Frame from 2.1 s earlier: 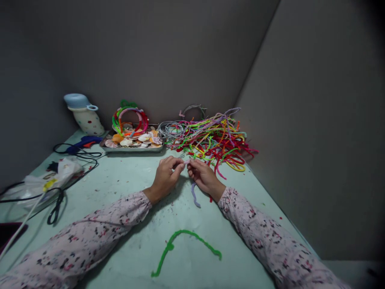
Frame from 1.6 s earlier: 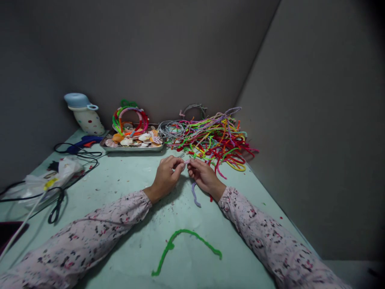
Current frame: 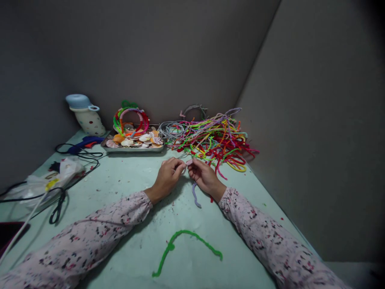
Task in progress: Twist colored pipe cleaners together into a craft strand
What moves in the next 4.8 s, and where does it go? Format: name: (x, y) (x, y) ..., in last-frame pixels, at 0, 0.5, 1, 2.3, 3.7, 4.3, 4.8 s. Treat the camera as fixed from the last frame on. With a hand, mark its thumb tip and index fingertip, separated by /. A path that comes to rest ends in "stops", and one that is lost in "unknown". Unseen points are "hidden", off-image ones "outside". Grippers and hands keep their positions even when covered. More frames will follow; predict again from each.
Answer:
right hand: (194, 158)/(191, 163) (195, 157)/(192, 160) (199, 155)/(198, 159) (196, 158)/(193, 163) (192, 161)/(191, 166) stops

